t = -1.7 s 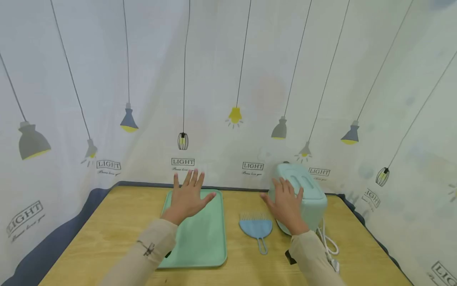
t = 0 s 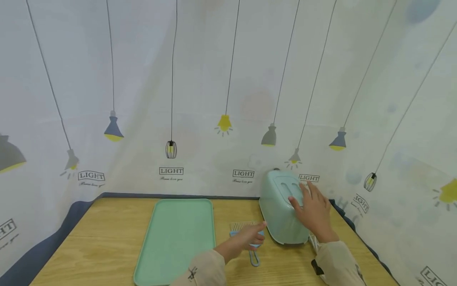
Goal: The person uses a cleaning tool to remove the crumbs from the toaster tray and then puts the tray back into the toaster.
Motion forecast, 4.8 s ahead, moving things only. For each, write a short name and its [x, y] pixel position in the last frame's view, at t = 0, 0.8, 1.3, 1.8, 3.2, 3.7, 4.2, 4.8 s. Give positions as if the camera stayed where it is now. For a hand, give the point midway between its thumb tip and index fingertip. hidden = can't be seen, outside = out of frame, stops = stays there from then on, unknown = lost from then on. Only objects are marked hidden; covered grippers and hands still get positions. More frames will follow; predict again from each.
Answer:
left hand: [263, 221] [270, 228] [275, 231] [281, 233] [282, 232] [292, 240] stops
right hand: [292, 187] [294, 192] [301, 193] [305, 194] stops

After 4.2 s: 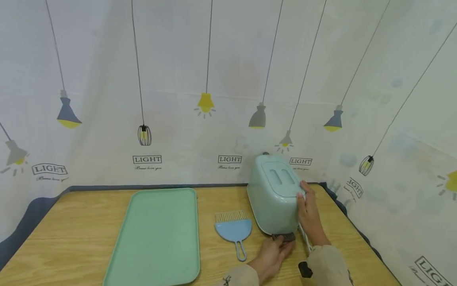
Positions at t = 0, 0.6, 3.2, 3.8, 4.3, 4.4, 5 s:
metal toaster crumb tray: [284, 237] [284, 237] hidden hidden [238, 255] [236, 253] [195, 245]
right hand: [297, 185] [298, 185] [297, 185] [297, 185] [296, 183] [295, 183] [256, 192]

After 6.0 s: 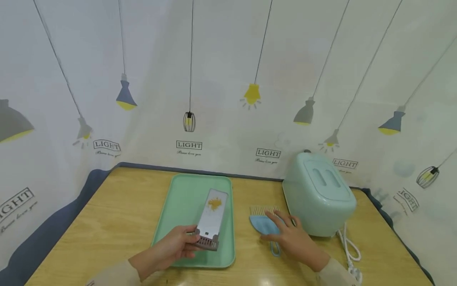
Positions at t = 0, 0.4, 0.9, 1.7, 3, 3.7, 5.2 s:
metal toaster crumb tray: [211, 218] [210, 218] [211, 219] [210, 218] [201, 226] [202, 231] [201, 236]
small blue hand brush: [264, 223] [263, 222] [262, 221] [271, 212] [222, 228] [216, 223] [219, 200]
left hand: [203, 228] [202, 227] [202, 228] [202, 227] [193, 235] [195, 237] [190, 243]
right hand: [268, 233] [269, 234] [262, 230] [273, 209] [229, 208] [221, 203] [224, 188]

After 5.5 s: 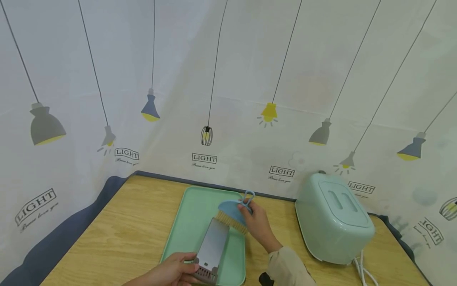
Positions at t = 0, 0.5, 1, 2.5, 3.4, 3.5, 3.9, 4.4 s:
metal toaster crumb tray: [212, 249] [213, 253] [215, 252] [214, 239] [214, 249] stops
small blue hand brush: [233, 213] [239, 213] [239, 211] [223, 237] [229, 221] [230, 220] [232, 215] [232, 212]
left hand: [202, 257] [205, 262] [206, 261] [209, 248] [205, 253] stops
right hand: [238, 201] [244, 200] [246, 198] [229, 218] [237, 208] [238, 206] [239, 203] [239, 201]

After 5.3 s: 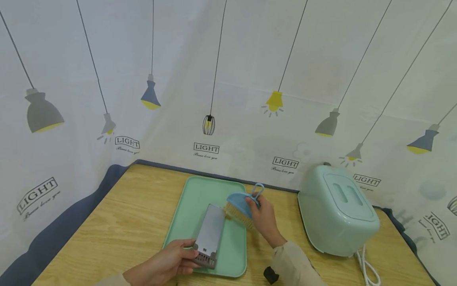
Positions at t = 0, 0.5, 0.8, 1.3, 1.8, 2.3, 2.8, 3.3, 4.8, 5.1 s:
small blue hand brush: [241, 206] [246, 207] [243, 210] [237, 218] [233, 225] [227, 233] [228, 231] [231, 223] [233, 211] [234, 211]
right hand: [248, 195] [254, 195] [252, 197] [246, 204] [241, 210] [235, 216] [235, 215] [238, 211] [241, 205] [241, 204]

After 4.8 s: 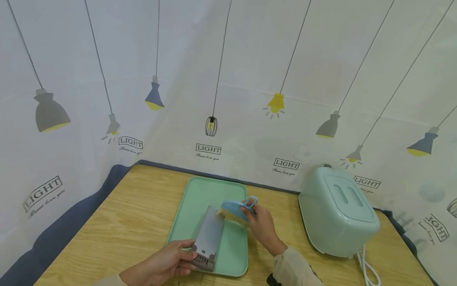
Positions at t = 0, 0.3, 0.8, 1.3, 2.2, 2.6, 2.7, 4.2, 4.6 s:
small blue hand brush: [235, 211] [235, 211] [238, 210] [240, 211] [240, 213] [231, 222] [229, 226] [228, 222] [231, 214]

